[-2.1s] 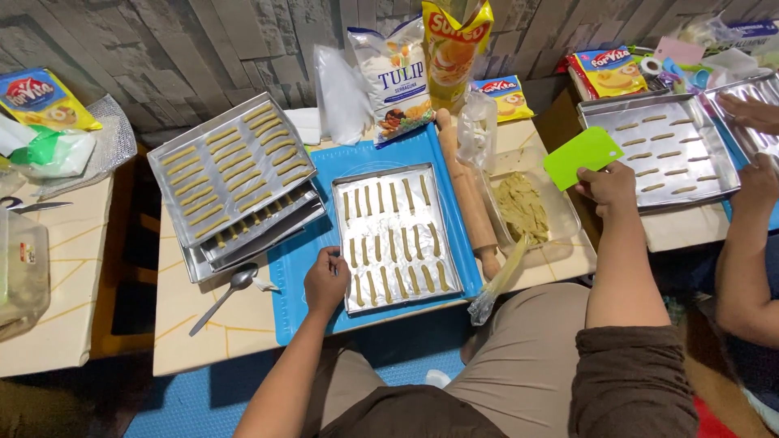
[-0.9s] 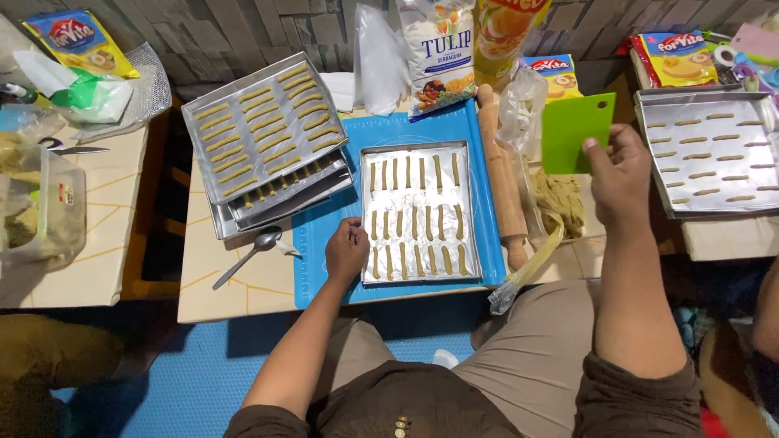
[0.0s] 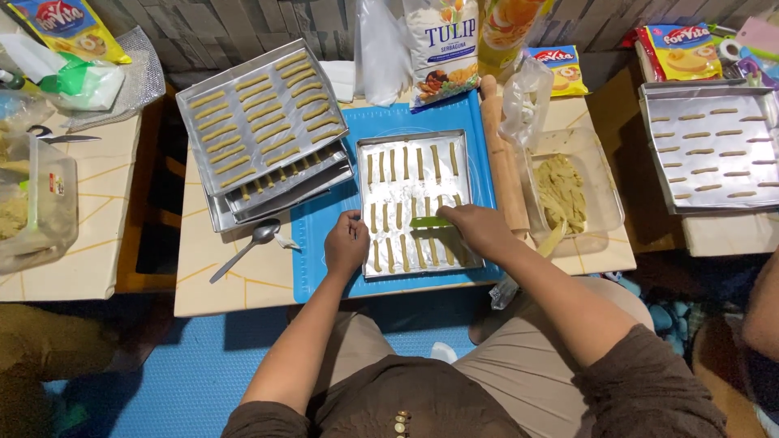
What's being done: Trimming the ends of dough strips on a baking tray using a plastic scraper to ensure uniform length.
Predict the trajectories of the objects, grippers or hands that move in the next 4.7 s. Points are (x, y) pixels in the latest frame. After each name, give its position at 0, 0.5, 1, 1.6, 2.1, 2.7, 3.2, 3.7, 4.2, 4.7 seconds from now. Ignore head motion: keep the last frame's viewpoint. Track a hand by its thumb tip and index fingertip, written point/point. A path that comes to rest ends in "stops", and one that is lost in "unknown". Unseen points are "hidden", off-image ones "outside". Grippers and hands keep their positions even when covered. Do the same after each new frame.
green plastic dough scraper: (430, 223) (430, 221) (428, 223) (427, 228) (432, 216) (455, 198) (455, 203) (454, 213) stops
right hand: (465, 225)/(439, 216) (461, 222)/(439, 215) (458, 229)/(434, 218) (452, 229)/(434, 222) (460, 221)/(442, 209) (472, 199)/(465, 187) (463, 208)/(463, 193) (468, 217)/(463, 202) (466, 218)/(460, 203) (463, 213)/(462, 201)

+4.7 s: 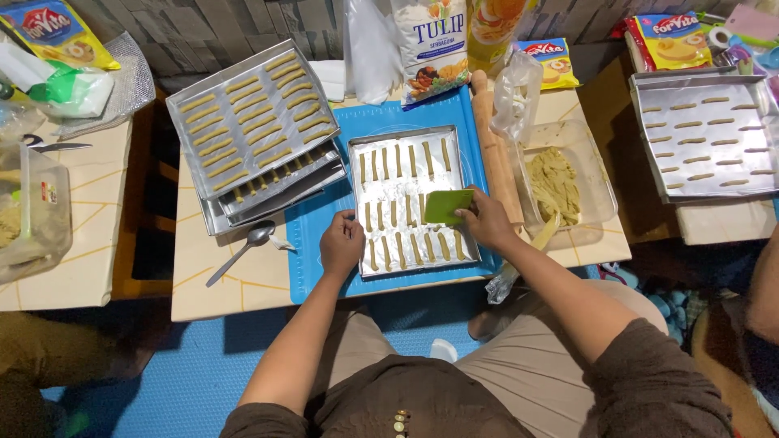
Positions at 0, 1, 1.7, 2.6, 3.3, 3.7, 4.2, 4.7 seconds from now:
green plastic dough scraper: (448, 206) (434, 208) (411, 226) (428, 224) (426, 220) (420, 236) (443, 221) (438, 221)
right hand: (457, 209)/(456, 197) (451, 213)/(445, 200) (431, 224)/(426, 219) (450, 218)/(436, 216) (450, 213)/(439, 214) (430, 226)/(425, 230) (462, 210)/(456, 213) (455, 214)/(449, 215)

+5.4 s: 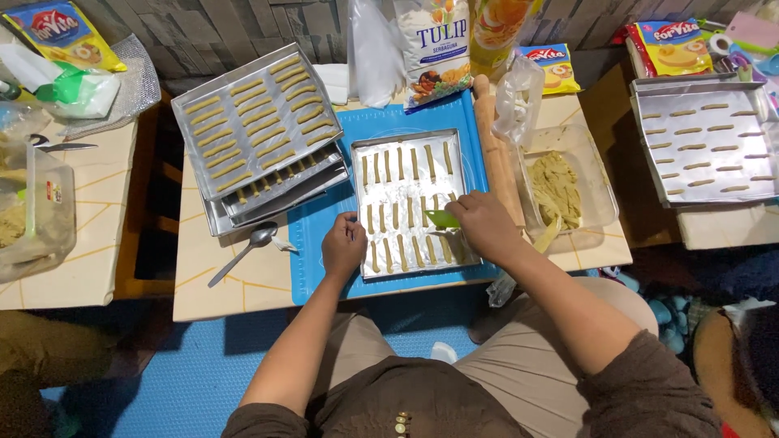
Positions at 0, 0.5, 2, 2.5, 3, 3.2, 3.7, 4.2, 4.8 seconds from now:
green plastic dough scraper: (443, 219) (451, 220) (512, 161) (492, 170) (450, 217) (447, 219) (440, 223) (547, 146) (518, 150)
right hand: (461, 215)/(452, 211) (469, 215)/(462, 215) (521, 169)/(526, 161) (508, 171)/(509, 158) (472, 209)/(452, 207) (468, 211)/(449, 210) (462, 224)/(444, 213) (561, 149)/(564, 137) (526, 161)/(527, 156)

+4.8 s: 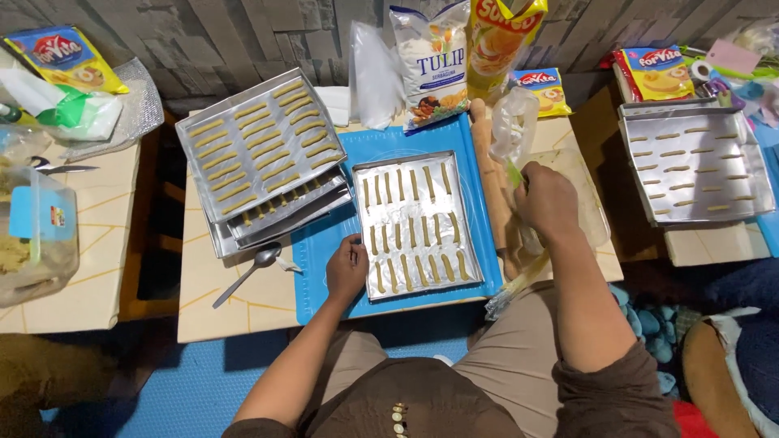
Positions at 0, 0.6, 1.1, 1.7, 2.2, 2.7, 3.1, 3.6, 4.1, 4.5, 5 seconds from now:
green plastic dough scraper: (515, 175) (405, 234) (406, 239) (395, 239) (400, 215) (400, 218) (388, 234) stops
right hand: (523, 187)/(524, 181) (430, 238)/(417, 229) (431, 235)/(415, 231) (418, 237)/(407, 235) (413, 216)/(412, 207) (414, 225)/(412, 211) (406, 238)/(404, 232) (411, 237)/(406, 231) stops

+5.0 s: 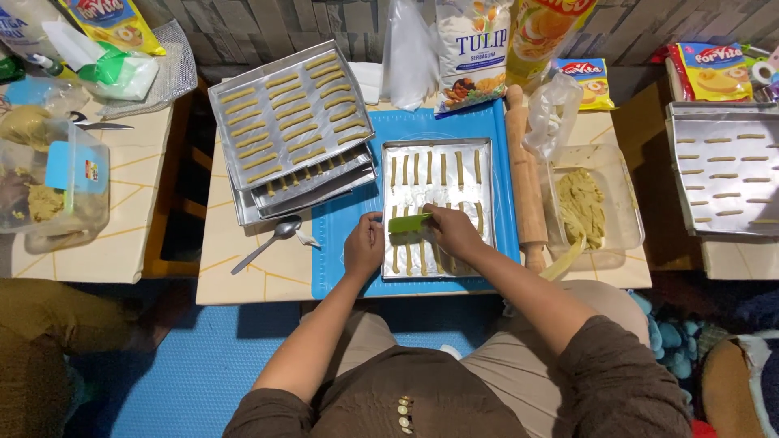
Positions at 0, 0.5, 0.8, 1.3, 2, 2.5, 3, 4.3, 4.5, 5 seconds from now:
green plastic dough scraper: (408, 224) (408, 223) (405, 226) (405, 231) (419, 199) (611, 124) (592, 163) (583, 155) (566, 155) (579, 152)
right hand: (431, 228)/(421, 215) (431, 225)/(423, 217) (428, 229)/(419, 218) (429, 231)/(414, 212) (438, 206)/(434, 201) (612, 148)/(623, 143) (598, 175)/(603, 181) (587, 170)/(589, 172) (565, 175)/(575, 174) (581, 167)/(588, 174)

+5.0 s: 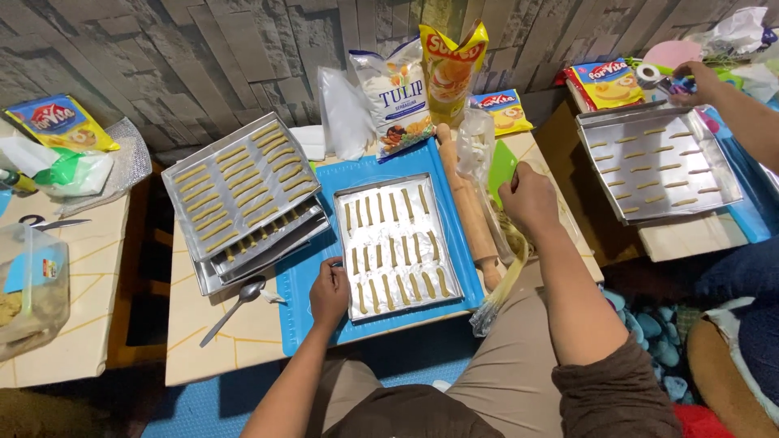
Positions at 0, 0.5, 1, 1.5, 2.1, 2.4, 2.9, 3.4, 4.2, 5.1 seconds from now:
green plastic dough scraper: (502, 173) (485, 177) (478, 180) (472, 181) (467, 180) (467, 181) (463, 184) (460, 186) (458, 189) (456, 192)
small metal baking tray with dough strips: (397, 248) (397, 248) (397, 248) (397, 248) (397, 248) (397, 248) (397, 248) (397, 248) (397, 248) (393, 229)
right hand: (506, 186)/(515, 190) (497, 181)/(503, 183) (488, 183)/(495, 184) (480, 180)/(487, 182) (474, 179)/(479, 181) (478, 179)/(482, 181) (472, 181)/(477, 182) (467, 183)/(473, 184) (464, 187)/(470, 187) (462, 190)/(467, 189)

